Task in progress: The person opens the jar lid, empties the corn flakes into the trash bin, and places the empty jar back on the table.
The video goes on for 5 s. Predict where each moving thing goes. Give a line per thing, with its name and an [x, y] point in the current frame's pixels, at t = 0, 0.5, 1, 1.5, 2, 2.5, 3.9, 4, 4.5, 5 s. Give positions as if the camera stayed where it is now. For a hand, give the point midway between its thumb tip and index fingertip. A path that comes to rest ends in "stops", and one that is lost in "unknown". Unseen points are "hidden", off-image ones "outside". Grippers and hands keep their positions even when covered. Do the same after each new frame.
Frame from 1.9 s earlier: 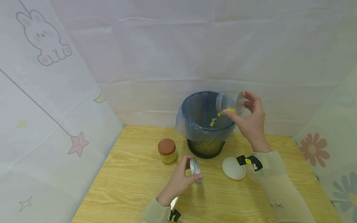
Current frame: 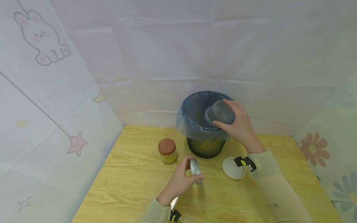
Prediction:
short clear plastic jar: [220, 114] [220, 115] [221, 113] [223, 112] [224, 111] [227, 113] [217, 160] [216, 161] [211, 172] [210, 171]
silver metal lid: [196, 169] [196, 169] [196, 169] [196, 170] [195, 170] [194, 170] [191, 173] [190, 173] [191, 174] [192, 182]
left hand: [204, 168] [204, 168] [204, 168] [203, 168] [203, 169] [202, 170] [197, 173] [198, 174] [198, 177] [193, 178]
right hand: [223, 111] [226, 109] [227, 110] [228, 112] [229, 111] [232, 114] [221, 161] [221, 163] [215, 173] [216, 172]

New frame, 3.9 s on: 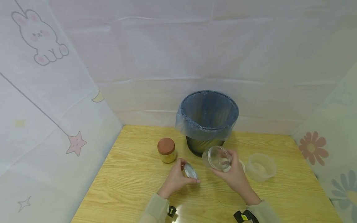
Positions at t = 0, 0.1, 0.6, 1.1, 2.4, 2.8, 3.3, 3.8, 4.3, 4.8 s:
short clear plastic jar: [216, 159] [215, 160] [210, 171] stops
silver metal lid: [191, 172] [190, 172] [191, 174] [192, 182] stops
left hand: [197, 172] [197, 173] [198, 176] [193, 177] [190, 159] [180, 150] [171, 145] [172, 145] [173, 147] [176, 147]
right hand: [221, 160] [221, 162] [215, 172] [215, 171] [216, 160] [215, 161] [212, 162] [209, 165] stops

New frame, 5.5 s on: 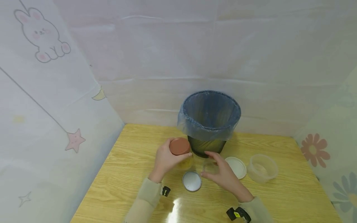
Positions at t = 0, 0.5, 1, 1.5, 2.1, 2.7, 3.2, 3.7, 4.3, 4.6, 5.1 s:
tall clear plastic jar: [184, 161] [196, 171] [200, 174] [205, 175] [204, 175] [204, 174] [207, 167] [213, 163] [212, 167] [207, 170] [213, 169]
brown screw lid: [180, 146] [193, 154] [199, 159] [200, 160] [198, 159] [197, 158] [201, 155] [209, 150] [208, 153] [201, 157] [207, 154]
left hand: [188, 147] [203, 155] [209, 161] [211, 161] [210, 159] [209, 158] [211, 157] [205, 155] [205, 152] [211, 159] [208, 159]
right hand: [206, 163] [202, 165] [202, 169] [201, 172] [199, 170] [198, 168] [205, 162] [211, 160] [209, 162] [204, 166] [210, 163]

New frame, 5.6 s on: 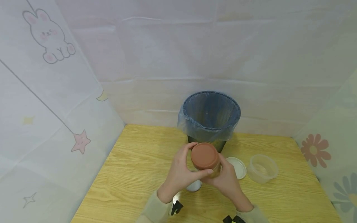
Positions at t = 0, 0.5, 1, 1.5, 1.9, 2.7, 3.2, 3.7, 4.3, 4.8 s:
tall clear plastic jar: [211, 170] [209, 171] [212, 171] [211, 171] [211, 171] [212, 166] [214, 161] [224, 153] [237, 135] [239, 125]
brown screw lid: [204, 156] [202, 158] [204, 157] [201, 159] [201, 161] [196, 154] [189, 152] [181, 153] [178, 153] [178, 153]
left hand: [209, 158] [213, 159] [210, 160] [211, 160] [213, 161] [201, 156] [195, 153] [189, 152] [185, 153] [184, 152]
right hand: [207, 165] [204, 168] [207, 166] [205, 169] [203, 169] [208, 167] [214, 164] [226, 157] [240, 140] [244, 129]

